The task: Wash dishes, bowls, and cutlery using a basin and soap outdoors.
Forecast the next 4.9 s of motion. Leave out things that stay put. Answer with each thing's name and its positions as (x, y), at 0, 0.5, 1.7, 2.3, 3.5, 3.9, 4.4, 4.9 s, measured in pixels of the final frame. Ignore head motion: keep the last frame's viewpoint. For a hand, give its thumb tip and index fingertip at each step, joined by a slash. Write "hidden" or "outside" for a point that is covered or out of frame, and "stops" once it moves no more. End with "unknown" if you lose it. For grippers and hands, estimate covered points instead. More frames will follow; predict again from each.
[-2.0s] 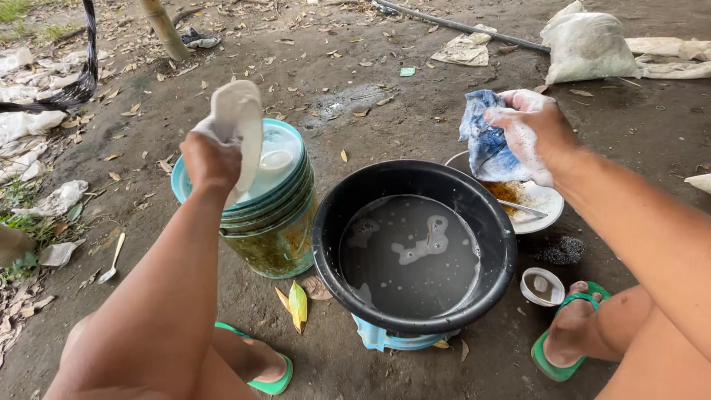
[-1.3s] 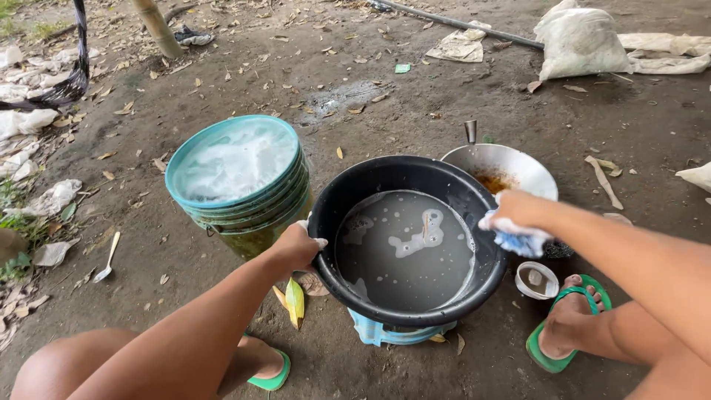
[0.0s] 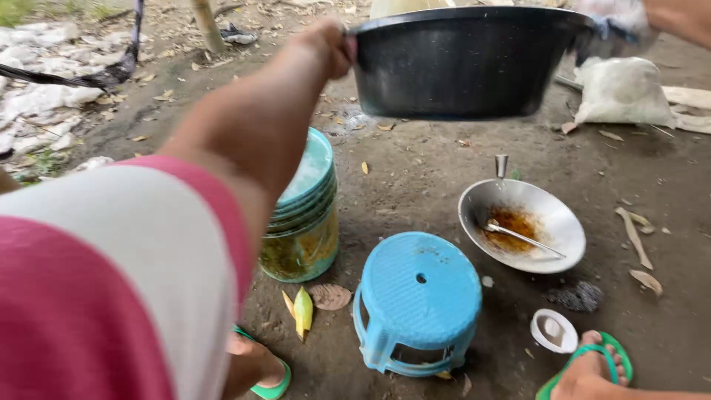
black plastic basin: (464, 63) (447, 236) (470, 292) (463, 282) (470, 300) (466, 310) stops
soapy blue cloth: (605, 36) (557, 223) (406, 280) (394, 300) (426, 331) (458, 290) (398, 303) (374, 253)
left hand: (360, 82)/(364, 87) (357, 251)/(357, 246) (366, 242)/(360, 234) (362, 238)/(354, 226) (373, 244)/(365, 224) (374, 248)/(367, 228) (364, 236)/(376, 233) (369, 234)/(380, 229)
right hand: (618, 141)/(616, 150) (527, 208)/(522, 205) (404, 287)/(387, 288) (406, 317)/(406, 315) (418, 339)/(425, 323) (458, 303)/(451, 281) (389, 299)/(392, 278) (365, 263)/(381, 234)

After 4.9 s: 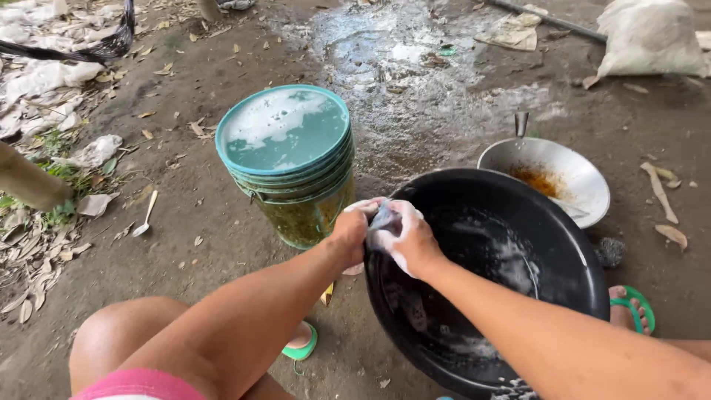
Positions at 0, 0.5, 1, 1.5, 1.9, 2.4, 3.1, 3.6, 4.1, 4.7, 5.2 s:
black plastic basin: (487, 281) (487, 270) (485, 274) (488, 271) (485, 273) (487, 280) (490, 276) (489, 252) (476, 254) (479, 256) (469, 252)
soapy blue cloth: (384, 224) (460, 180) (407, 197) (402, 187) (490, 201) (429, 193) (402, 206) (392, 230) (388, 286) (405, 319) (485, 333)
left hand: (377, 204)/(389, 199) (389, 225)/(377, 201) (386, 231)/(390, 204) (388, 228)/(392, 205) (384, 227)/(390, 202) (389, 226)/(391, 203) (385, 213)/(390, 211) (388, 195)/(391, 213) (386, 200)/(380, 206) (389, 201)/(373, 205) (382, 199)/(376, 194)
right hand: (375, 234)/(391, 205) (469, 177)/(465, 175) (409, 194)/(407, 196) (412, 182)/(417, 191) (490, 185)/(497, 182) (434, 176)/(432, 176) (403, 215)/(409, 198) (384, 217)/(378, 219) (405, 307)/(407, 286) (396, 312)/(409, 321) (482, 352)/(476, 340)

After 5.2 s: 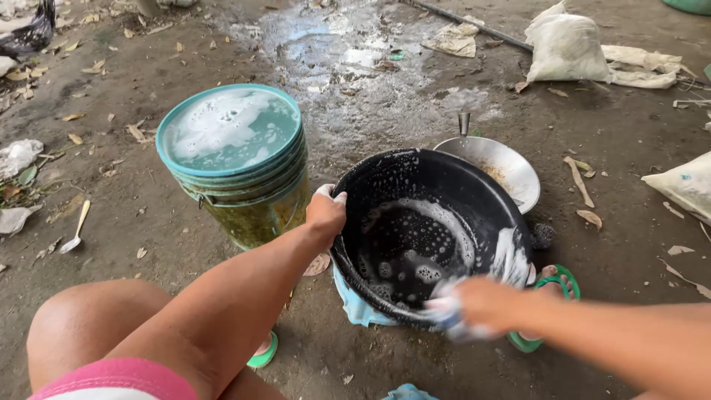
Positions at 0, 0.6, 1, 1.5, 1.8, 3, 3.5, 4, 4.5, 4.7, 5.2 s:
black plastic basin: (430, 238) (432, 239) (441, 240) (458, 250) (454, 257) (442, 242) (449, 250) (439, 243) (440, 245) (444, 244) (434, 232)
soapy blue cloth: (449, 311) (521, 259) (473, 188) (377, 177) (475, 186) (488, 198) (357, 177) (488, 193) (368, 268) (371, 237) (440, 202)
left hand: (345, 193)/(339, 189) (349, 194)/(341, 181) (350, 201)/(349, 185) (364, 205)/(359, 192) (367, 205)/(360, 196) (349, 206)/(343, 205) (357, 209)/(353, 210) (353, 198)/(344, 198) (353, 196)/(345, 195) (356, 197)/(350, 196) (347, 197)/(338, 197)
right hand: (447, 329)/(441, 318) (530, 269)/(506, 253) (479, 182)/(470, 157) (380, 182)/(363, 166) (471, 174)/(465, 149) (482, 190)/(509, 193) (353, 185)/(343, 182) (478, 196)/(481, 160) (366, 266)/(363, 266) (364, 217)/(350, 229) (448, 229)/(452, 225)

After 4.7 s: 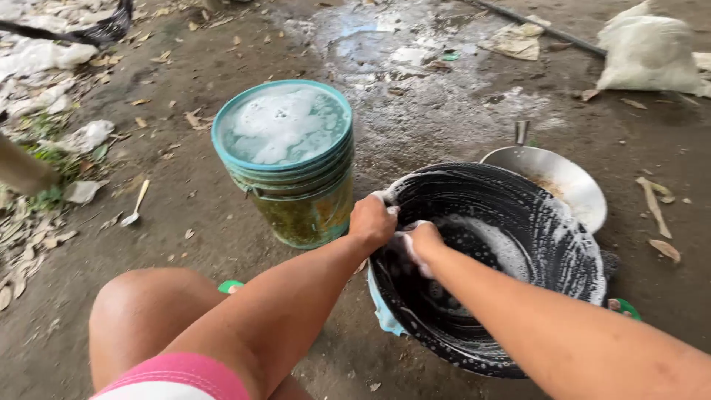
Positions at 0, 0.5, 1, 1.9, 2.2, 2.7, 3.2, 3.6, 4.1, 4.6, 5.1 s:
black plastic basin: (487, 270) (478, 256) (480, 257) (475, 273) (475, 268) (477, 272) (481, 275) (484, 270) (479, 273) (490, 275) (493, 275)
soapy blue cloth: (407, 250) (485, 221) (403, 226) (465, 231) (437, 307) (481, 277) (437, 219) (444, 312) (513, 286) (464, 218) (404, 275)
left hand: (397, 209)/(391, 206) (387, 207)/(377, 206) (386, 206)/(381, 198) (386, 212)/(378, 209) (381, 200)/(378, 200) (381, 202)/(374, 210) (391, 206)/(383, 207) (390, 205)/(382, 201) (391, 208)/(382, 205) (399, 208)/(397, 196) (393, 198)/(391, 199)
right hand: (402, 228)/(386, 240) (491, 251)/(495, 247) (400, 252)/(399, 245) (462, 242)/(483, 237) (421, 294)/(420, 293) (499, 297)/(499, 279) (454, 232)/(459, 231) (449, 319)/(437, 316) (512, 300)/(512, 289) (464, 235)/(469, 226) (407, 294)/(400, 276)

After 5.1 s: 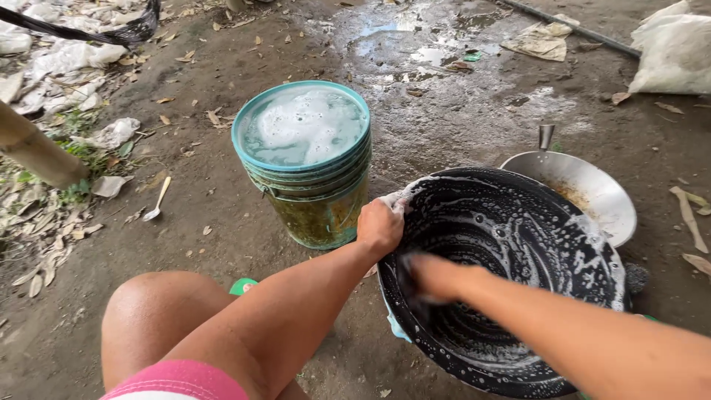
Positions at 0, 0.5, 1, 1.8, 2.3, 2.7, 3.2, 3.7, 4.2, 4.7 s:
soapy blue cloth: (411, 278) (496, 337) (448, 225) (406, 209) (429, 199) (466, 160) (433, 189) (448, 179) (414, 198) (416, 192)
left hand: (403, 200)/(401, 201) (408, 203)/(398, 197) (403, 200)/(405, 201) (400, 209)/(396, 211) (402, 218)/(401, 207) (405, 217)/(406, 205) (403, 223)/(405, 206) (405, 223)/(409, 204) (402, 212)/(410, 194) (396, 183)/(379, 184)
right hand: (414, 297)/(407, 278) (505, 350)/(508, 339) (447, 233)/(460, 217) (421, 211)/(401, 190) (436, 194)/(421, 184) (465, 155)/(477, 153) (430, 176)/(443, 179) (435, 184)/(429, 161) (428, 204)/(412, 189) (426, 209)/(423, 205)

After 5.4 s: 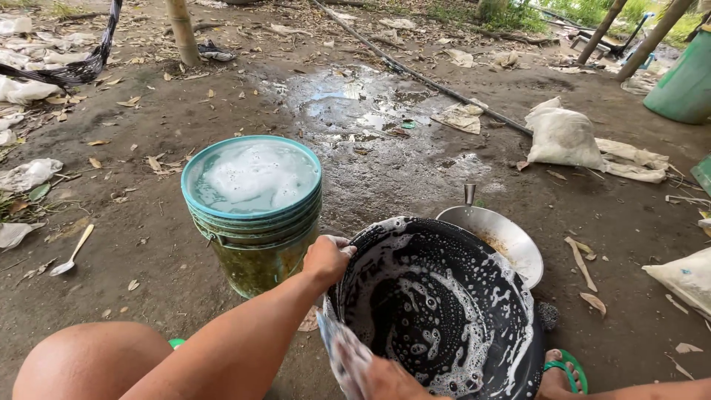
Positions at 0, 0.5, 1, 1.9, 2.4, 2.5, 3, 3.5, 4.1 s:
black plastic basin: (437, 316) (431, 316) (449, 323) (449, 317) (438, 308) (439, 309) (437, 318) (432, 321) (432, 327)
soapy blue cloth: (344, 353) (515, 331) (403, 229) (377, 354) (463, 343) (451, 376) (442, 305) (381, 276) (368, 294)
left hand: (355, 250)/(348, 244) (356, 254)/(350, 243) (360, 265)/(351, 255) (367, 263)/(361, 244) (356, 260)/(353, 240) (354, 258)/(349, 241) (357, 260)/(355, 239) stops
right hand: (349, 373)/(342, 336) (515, 345)/(512, 342) (398, 237)/(409, 224) (400, 385)/(402, 386) (471, 347)/(474, 338) (438, 357)/(442, 350) (457, 324)/(458, 319) (389, 286)/(386, 279) (377, 304)/(377, 300)

